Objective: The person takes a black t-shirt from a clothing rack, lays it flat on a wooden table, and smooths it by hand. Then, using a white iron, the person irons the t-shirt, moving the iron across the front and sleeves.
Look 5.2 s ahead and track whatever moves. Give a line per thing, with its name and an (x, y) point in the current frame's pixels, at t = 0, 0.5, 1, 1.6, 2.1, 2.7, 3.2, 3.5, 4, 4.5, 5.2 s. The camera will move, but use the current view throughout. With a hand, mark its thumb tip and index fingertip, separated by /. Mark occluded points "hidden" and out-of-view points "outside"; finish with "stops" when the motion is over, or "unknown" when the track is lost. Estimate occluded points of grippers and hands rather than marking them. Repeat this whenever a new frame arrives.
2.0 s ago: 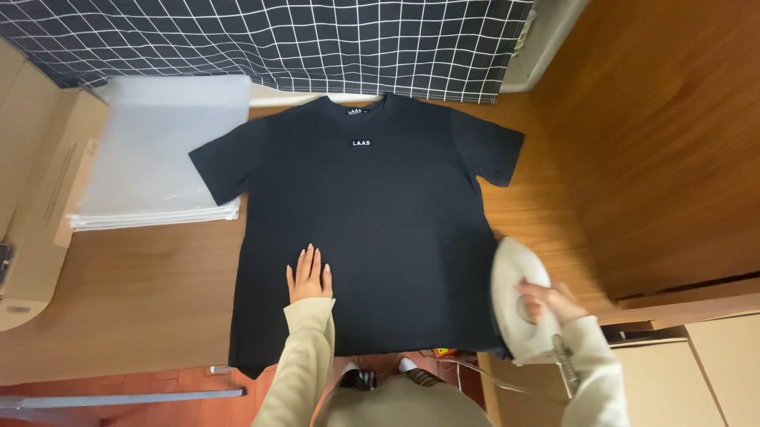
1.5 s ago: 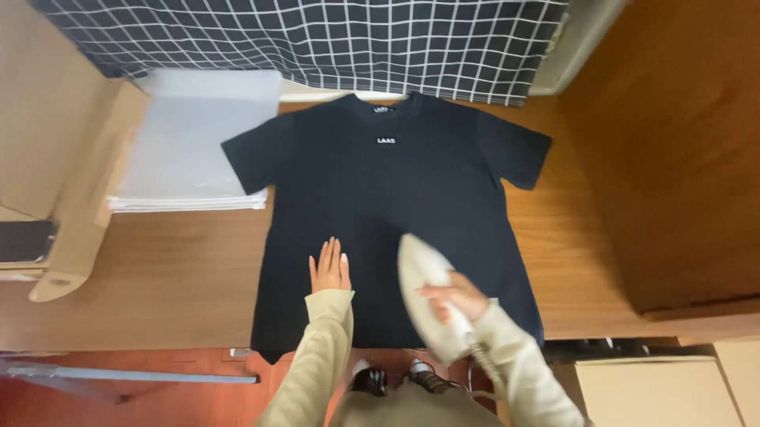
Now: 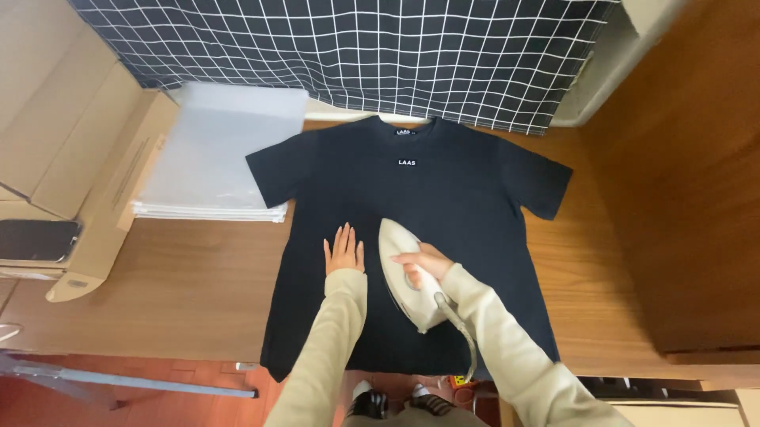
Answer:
white corded iron: (411, 275) (498, 265) (467, 270) (434, 300) (538, 334) (428, 382) (582, 394) (598, 400) (432, 355) (457, 290) (448, 267)
left hand: (363, 242)/(354, 227) (363, 244)/(354, 228) (362, 243)/(354, 229) (368, 263)/(358, 244) (369, 267)/(361, 248) (379, 314)/(367, 295) (381, 319)/(370, 299) (380, 316)/(370, 297) (388, 276)/(382, 260) (387, 258)/(377, 238) (377, 219)/(371, 208)
right hand: (395, 260)/(403, 255) (493, 248)/(501, 252) (451, 254)/(461, 256) (424, 287)/(429, 283) (538, 306)/(533, 312) (405, 373)/(410, 365) (569, 376)/(569, 369) (581, 375)/(582, 373) (411, 334)/(416, 335) (453, 266)/(454, 270) (433, 251)/(443, 256)

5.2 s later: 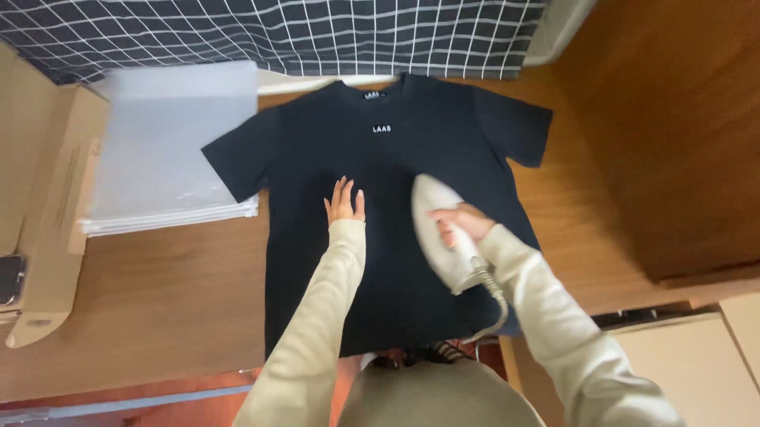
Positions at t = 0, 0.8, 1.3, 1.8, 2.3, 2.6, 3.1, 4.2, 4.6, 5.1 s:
white corded iron: (445, 232) (469, 180) (427, 192) (467, 163) (433, 155) (420, 137) (427, 105) (443, 105) (440, 108) (447, 124)
left hand: (362, 194)/(352, 182) (374, 188)/(353, 175) (359, 158)/(356, 154) (387, 152)/(376, 142) (395, 137)/(394, 120) (391, 133)/(390, 114) (394, 124)/(391, 110) (415, 87)/(410, 81) (389, 92)/(395, 88) (406, 86)/(404, 89)
right hand: (427, 219)/(438, 222) (463, 146)/(464, 154) (409, 178)/(415, 176) (458, 141)/(460, 143) (421, 140)/(429, 142) (407, 119)/(414, 121) (416, 85)/(420, 87) (444, 67)/(446, 86) (427, 84)/(433, 94) (447, 82)/(455, 106)

